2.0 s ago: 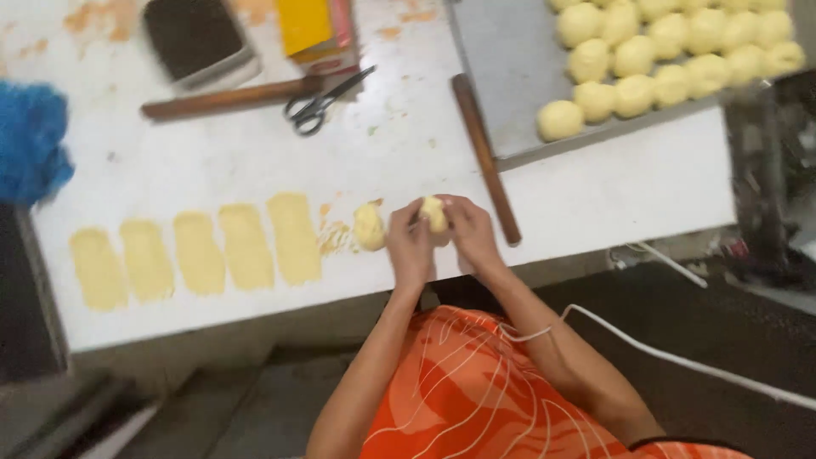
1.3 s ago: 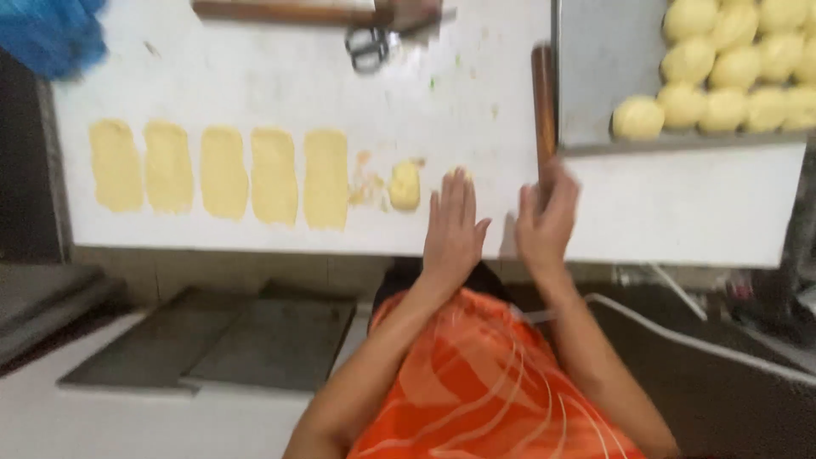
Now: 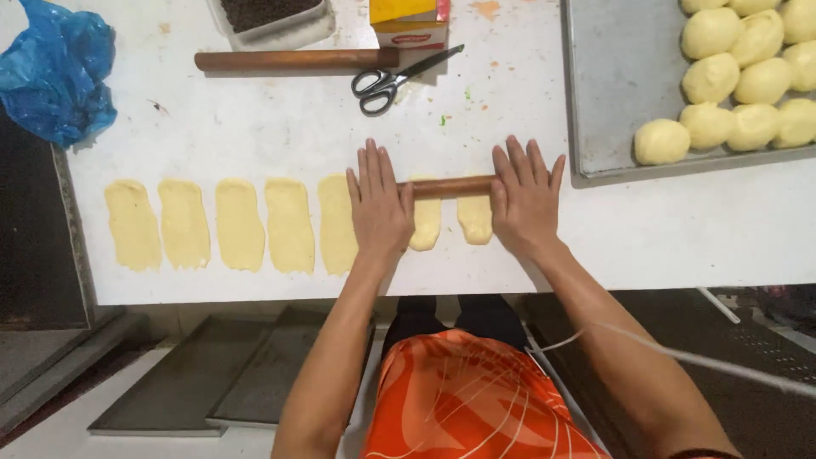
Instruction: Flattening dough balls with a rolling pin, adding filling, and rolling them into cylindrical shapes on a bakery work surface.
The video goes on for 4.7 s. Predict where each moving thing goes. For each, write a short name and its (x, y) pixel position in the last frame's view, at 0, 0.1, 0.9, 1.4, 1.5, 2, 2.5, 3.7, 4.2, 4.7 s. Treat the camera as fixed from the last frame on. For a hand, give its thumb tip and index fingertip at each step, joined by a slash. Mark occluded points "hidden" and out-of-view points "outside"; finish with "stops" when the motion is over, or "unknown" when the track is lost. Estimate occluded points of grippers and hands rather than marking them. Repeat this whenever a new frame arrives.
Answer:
wooden rolling pin: (453, 187) (448, 175) (456, 235) (441, 295) (447, 281) (438, 261) (448, 201) (443, 213) (437, 307) (553, 230)
yellow dough piece: (426, 217) (420, 220) (423, 227) (414, 234) (411, 231) (411, 221) (418, 234) (417, 224) stops
yellow dough piece: (474, 214) (472, 216) (477, 220) (474, 229) (473, 228) (474, 220) (471, 236) (471, 220) (474, 230) (474, 230)
left hand: (409, 185)/(383, 151) (408, 165)/(383, 130) (419, 189)/(394, 153) (404, 300)/(390, 275) (408, 289)/(392, 264) (405, 267)/(381, 233) (407, 166)/(383, 129) (413, 179)/(386, 146) (398, 323)/(378, 286) (470, 189)/(470, 184)
right hand: (492, 181)/(493, 151) (484, 161)/(484, 130) (495, 188)/(505, 154) (500, 301)/(497, 281) (506, 283)/(504, 260) (475, 275)/(497, 236) (493, 170)/(499, 135) (483, 184)/(496, 150) (489, 308)/(492, 287) (559, 268)/(572, 246)

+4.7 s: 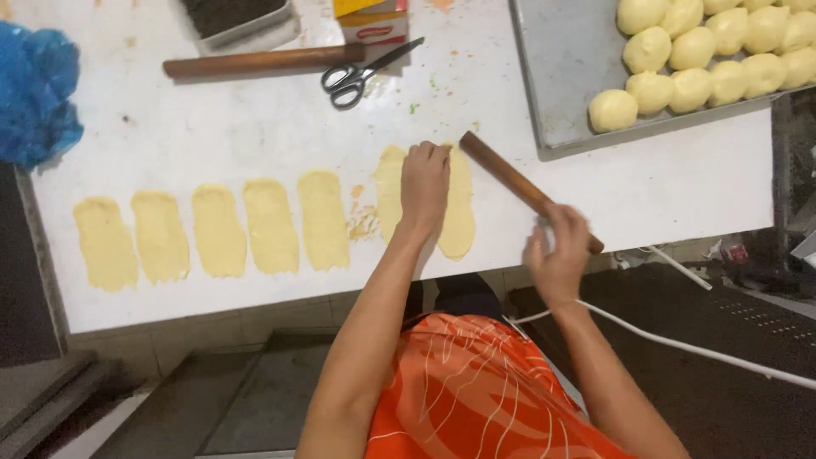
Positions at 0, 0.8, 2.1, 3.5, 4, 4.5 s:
wooden rolling pin: (530, 193) (542, 178) (550, 192) stops
yellow dough piece: (389, 194) (389, 194) (389, 194) (396, 265) (387, 283) (371, 272)
left hand: (447, 162)/(447, 158) (445, 146)/(445, 140) (375, 326)/(360, 306) (386, 286)/(385, 281) (388, 306)/(385, 301) (350, 263)/(349, 254)
right hand: (540, 228)/(550, 204) (551, 201)/(561, 184) (445, 176)/(441, 172) (426, 281)/(422, 276) (426, 305)/(425, 300) (408, 252)/(406, 250)

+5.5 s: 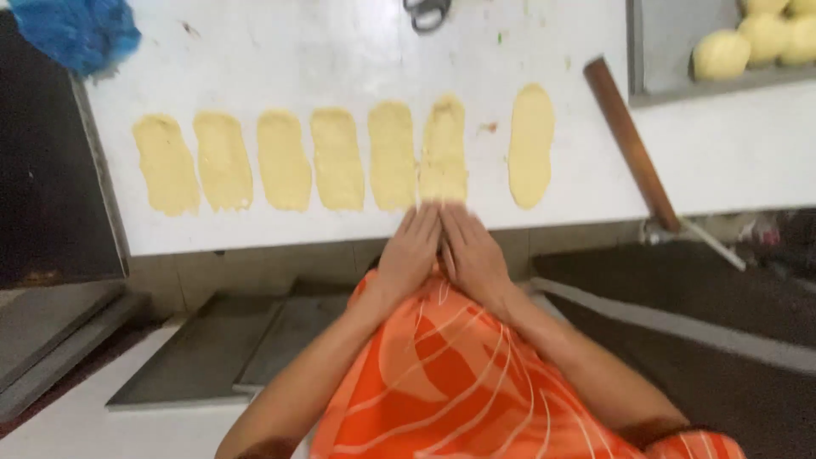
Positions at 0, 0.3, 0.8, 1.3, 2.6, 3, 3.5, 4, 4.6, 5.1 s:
yellow dough piece: (444, 153) (444, 154) (444, 172) (440, 166) stops
yellow dough piece: (530, 145) (530, 145) (530, 145) hidden (563, 243) (505, 151) (492, 174) (493, 166) stops
left hand: (441, 238)/(445, 213) (434, 225)/(430, 217) (438, 125)/(432, 116) (447, 121)/(441, 101) (548, 225)/(547, 215) (485, 180)/(480, 176) (497, 241)/(498, 219) (497, 229)/(495, 220) (482, 131)/(477, 126) (497, 158)/(486, 120)
right hand: (441, 238)/(440, 208) (455, 226)/(454, 221) (461, 121)/(469, 110) (513, 113)/(517, 84) (587, 232)/(582, 221) (534, 189)/(541, 178) (503, 233)/(504, 208) (508, 230)/(502, 211) (520, 125)/(530, 119) (510, 159)/(499, 125)

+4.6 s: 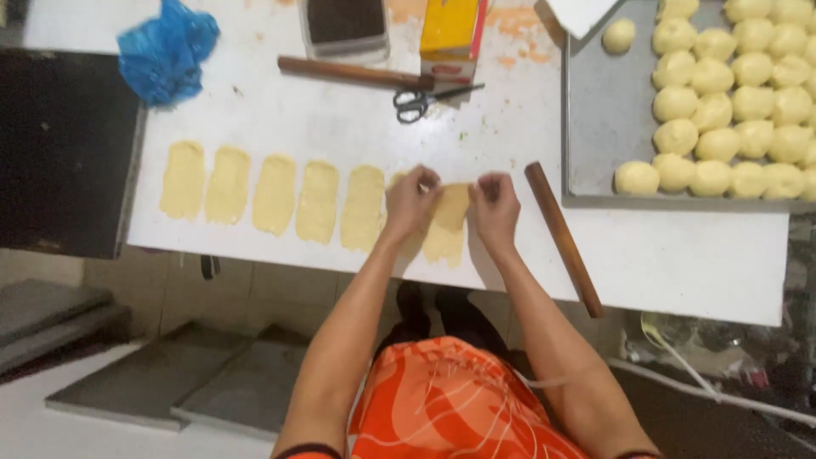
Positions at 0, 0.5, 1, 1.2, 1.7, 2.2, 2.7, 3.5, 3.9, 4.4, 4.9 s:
plastic cup of tan filling: hidden hidden hidden hidden hidden hidden hidden (405, 350) (334, 185) (308, 115) (306, 96)
left hand: (442, 193)/(438, 188) (449, 214)/(444, 183) (478, 249)/(465, 208) (475, 251)/(467, 210) (399, 221)/(405, 205) (381, 329)/(378, 325) (357, 371)/(357, 367) (353, 394)/(348, 389) (306, 308)/(302, 297) (155, 212)/(166, 204) (236, 144)/(251, 137)
right hand: (470, 191)/(478, 187) (459, 216)/(455, 189) (502, 255)/(513, 230) (508, 272)/(516, 249) (501, 327)/(505, 295) (468, 334)/(469, 323) (450, 299)/(448, 289) (423, 333)/(424, 336) (366, 197)/(370, 194) (331, 115)/(347, 134) (343, 91)/(351, 90)

